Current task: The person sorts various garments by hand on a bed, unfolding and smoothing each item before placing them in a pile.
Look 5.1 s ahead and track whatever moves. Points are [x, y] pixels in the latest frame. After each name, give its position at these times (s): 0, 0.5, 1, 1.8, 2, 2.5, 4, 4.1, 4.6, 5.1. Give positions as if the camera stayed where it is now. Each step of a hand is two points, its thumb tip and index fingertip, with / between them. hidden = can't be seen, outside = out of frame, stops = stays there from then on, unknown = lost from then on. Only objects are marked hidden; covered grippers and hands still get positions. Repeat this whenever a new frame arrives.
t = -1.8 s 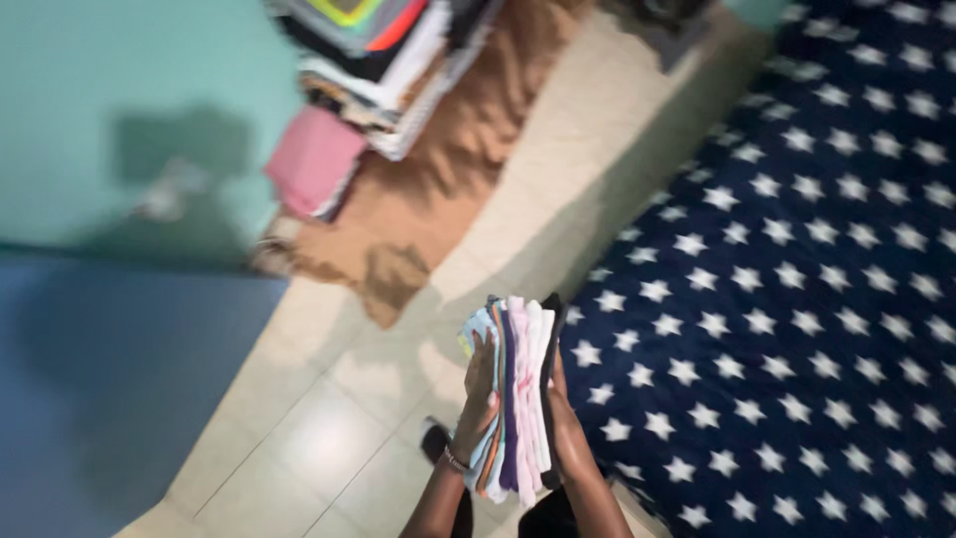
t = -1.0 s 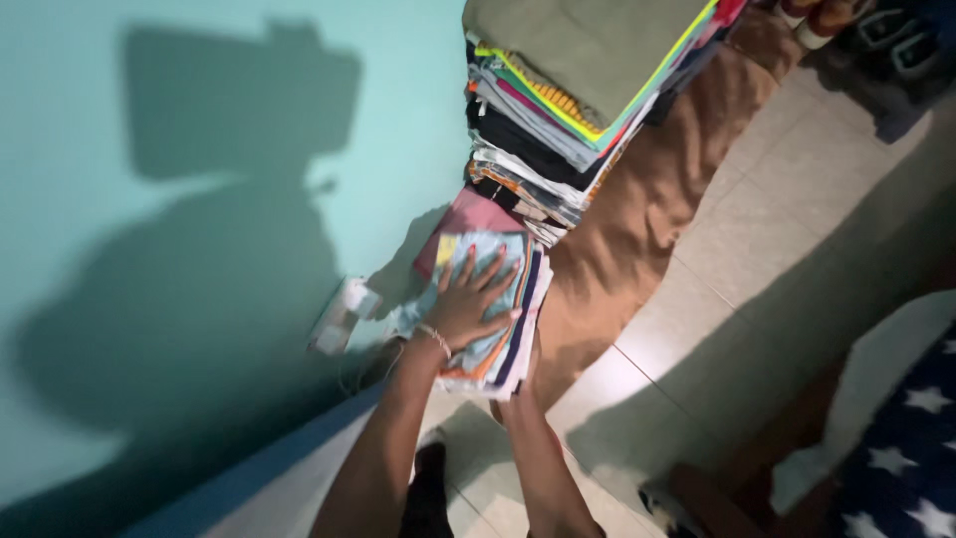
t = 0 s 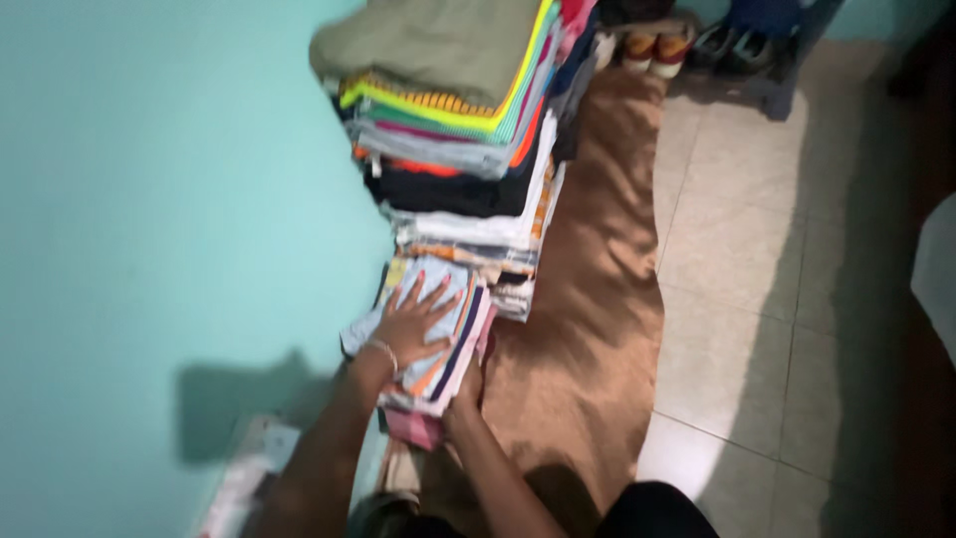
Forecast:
left hand: [451, 345]/[457, 296] [473, 331]/[469, 283] [476, 342]/[474, 287] [485, 367]/[450, 311] [486, 369]/[463, 317] [478, 367]/[466, 331] [479, 325]/[486, 290] [477, 326]/[484, 291] [476, 324]/[472, 284] [490, 324]/[462, 276]
right hand: [474, 343]/[454, 329] [475, 326]/[482, 319] [491, 341]/[500, 319] [490, 297]/[493, 285] [483, 288]/[490, 283] [473, 293]/[480, 271] [482, 319]/[506, 292] [482, 319]/[505, 291] [480, 320]/[493, 284] [501, 332]/[508, 307]

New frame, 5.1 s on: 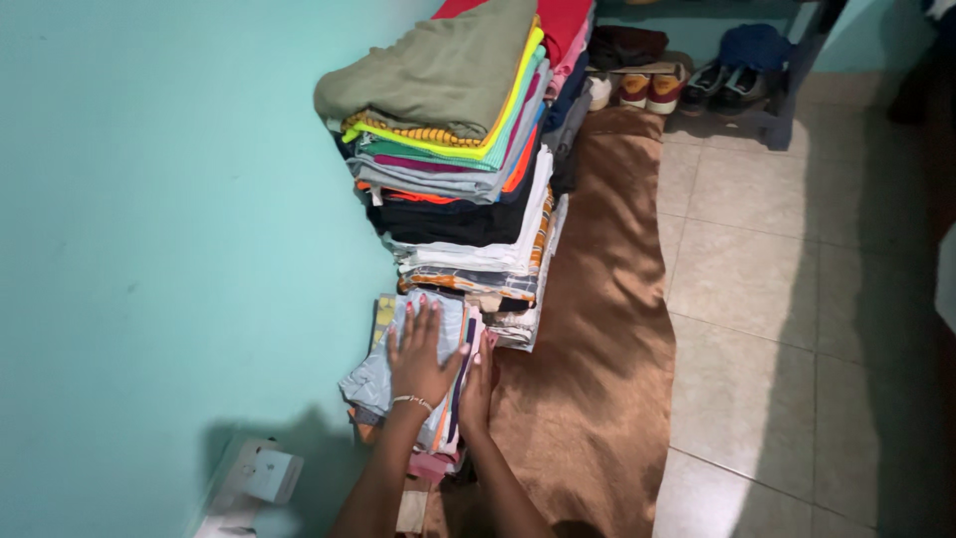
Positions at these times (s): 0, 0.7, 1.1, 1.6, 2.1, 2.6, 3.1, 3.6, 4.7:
stack of folded underwear: [414, 366] [404, 373] [407, 375] [405, 382] [425, 385] [425, 385] hidden hidden hidden
left hand: [461, 349]/[432, 304] [455, 340]/[441, 306] [448, 345]/[441, 313] [464, 356]/[444, 317] [428, 407]/[434, 378] outside outside unknown
right hand: [475, 357]/[483, 333] [445, 367]/[472, 338] [456, 369]/[483, 342] [463, 366]/[481, 343] [545, 412]/[517, 387] outside unknown

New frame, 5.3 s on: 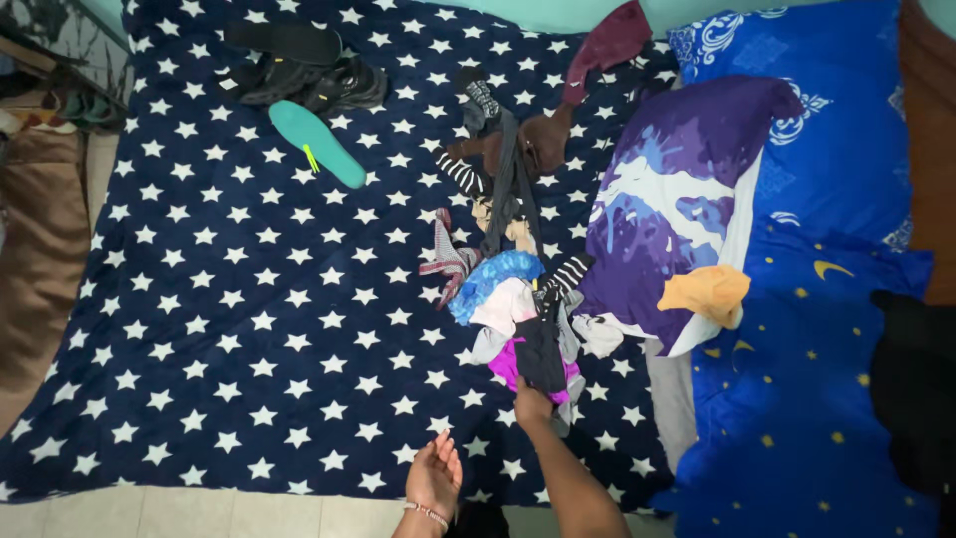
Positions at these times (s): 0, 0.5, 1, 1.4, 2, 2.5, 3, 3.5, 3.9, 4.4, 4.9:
magenta underwear: [515, 369] [474, 412] [488, 452] [464, 437] [477, 433] [406, 443] [421, 309] stops
white and pink underwear: [505, 305] [505, 305] [503, 304] [501, 305] [489, 318] [438, 409] [363, 305] stops
light grey underwear: hidden hidden hidden hidden [519, 295] [512, 295] [480, 365] [446, 372] [403, 383] stops
orange underwear: [705, 293] [705, 293] [705, 293] [705, 293] [705, 293] [705, 293] [705, 293] [685, 284] [445, 347] [394, 330] [394, 330]
beige underwear: [520, 235] [520, 235] [520, 235] [520, 235] [520, 235] [520, 235] [520, 235] [520, 235] [520, 235] [522, 237] [485, 368]
left hand: [430, 443]/[446, 434] [467, 384]/[490, 387] [474, 430]/[483, 427] [477, 434]/[485, 435] [472, 426]/[480, 424] [434, 410]/[442, 408] [467, 375]/[480, 375] [450, 378]/[457, 365] [424, 387]/[424, 374] [443, 424]/[445, 414] [470, 364]/[474, 358]
right hand: [517, 392]/[520, 373] [515, 443]/[504, 441] [502, 306]/[503, 304] [505, 317]/[508, 304] [511, 336]/[506, 329] [507, 299]/[521, 281] [511, 387]/[506, 381] [692, 276]/[708, 274] [531, 324]/[524, 319] [519, 250]/[526, 232] [500, 291]/[489, 301]

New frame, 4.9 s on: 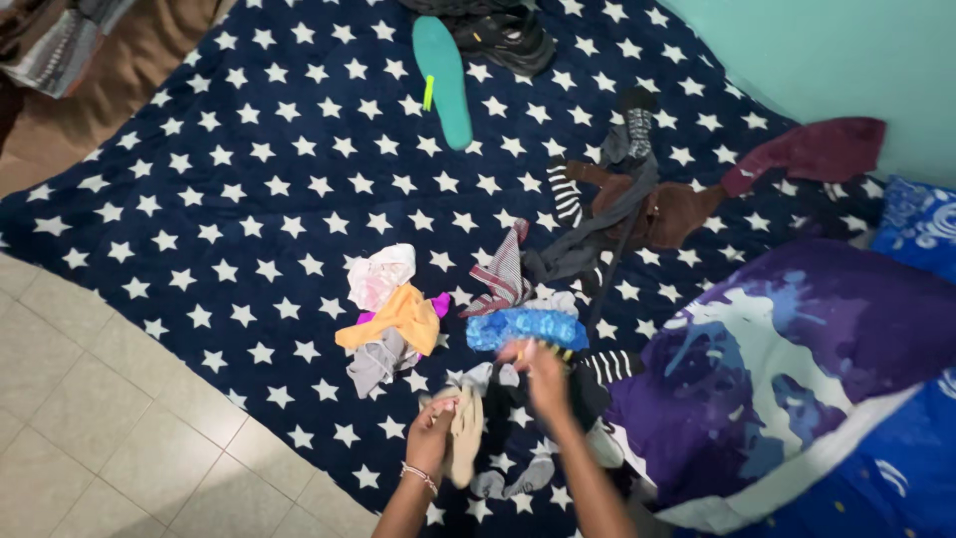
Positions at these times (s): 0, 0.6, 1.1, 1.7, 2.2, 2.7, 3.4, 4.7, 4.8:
light grey underwear: [379, 363] [387, 356] [400, 333] [319, 438] outside [193, 533] outside outside outside
beige underwear: [462, 426] [450, 393] [450, 393] hidden hidden hidden hidden hidden hidden
long dark grey tights: [605, 232] [574, 280] [525, 324] [549, 447] stops
left hand: [451, 403]/[460, 398] [389, 377]/[354, 372] [386, 341]/[374, 341] outside/[223, 516] outside outside unknown
right hand: [531, 351]/[514, 352] [554, 354]/[556, 356] [533, 424]/[529, 410] outside/[260, 497] outside outside/[211, 507] outside outside outside

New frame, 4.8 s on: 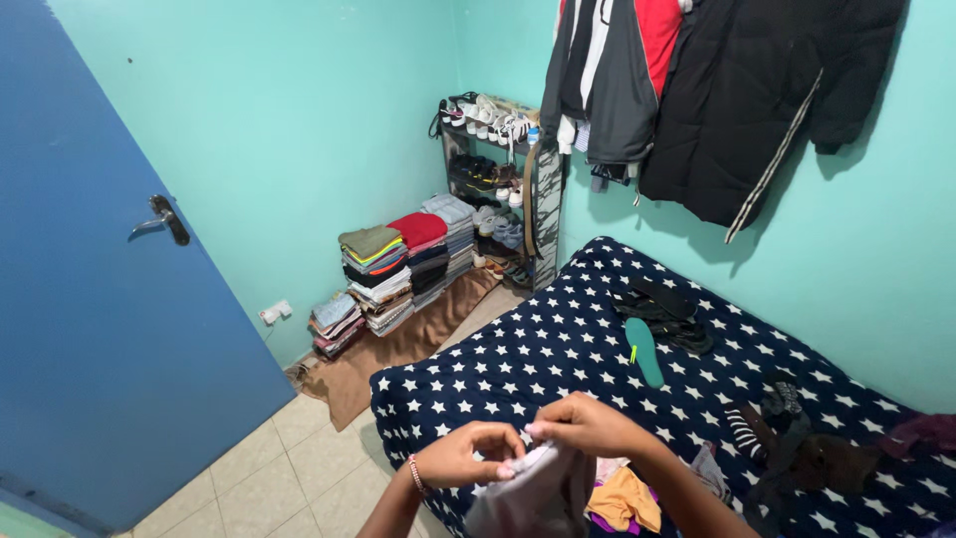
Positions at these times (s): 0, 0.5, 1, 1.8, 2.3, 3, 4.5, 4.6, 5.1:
light grey underwear: [532, 490] [547, 484] [505, 444] [486, 504] [486, 456] [511, 490] [499, 487] [514, 491] [482, 487]
left hand: [512, 477]/[521, 463] [538, 455]/[528, 466] [453, 431]/[440, 431] [466, 446]/[451, 447] [423, 442]/[409, 440] [427, 456]/[414, 463] [457, 504]/[453, 504] [451, 493]/[447, 494] [429, 467]/[425, 465]
right hand: [539, 429]/[548, 443] [552, 426]/[546, 419] [591, 412]/[594, 406] [492, 461]/[493, 466] [545, 425]/[549, 427] [576, 399]/[579, 405] [569, 479]/[566, 476] [570, 471]/[565, 467] [502, 417]/[501, 414]

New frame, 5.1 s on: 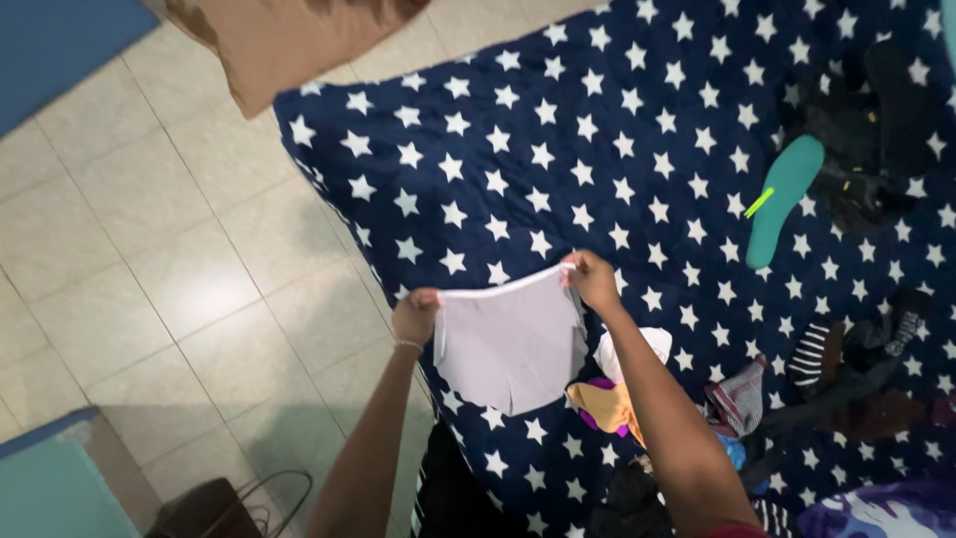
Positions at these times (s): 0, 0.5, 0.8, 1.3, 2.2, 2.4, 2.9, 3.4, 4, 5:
orange underwear: [603, 405] [639, 398] [652, 469] outside outside outside outside outside outside outside
left hand: [439, 301]/[434, 294] [467, 380]/[456, 371] [577, 456]/[568, 442] outside outside outside outside outside outside outside
right hand: [565, 264]/[565, 259] [583, 400]/[592, 390] [683, 470]/[680, 459] outside/[779, 530] outside outside outside outside outside outside

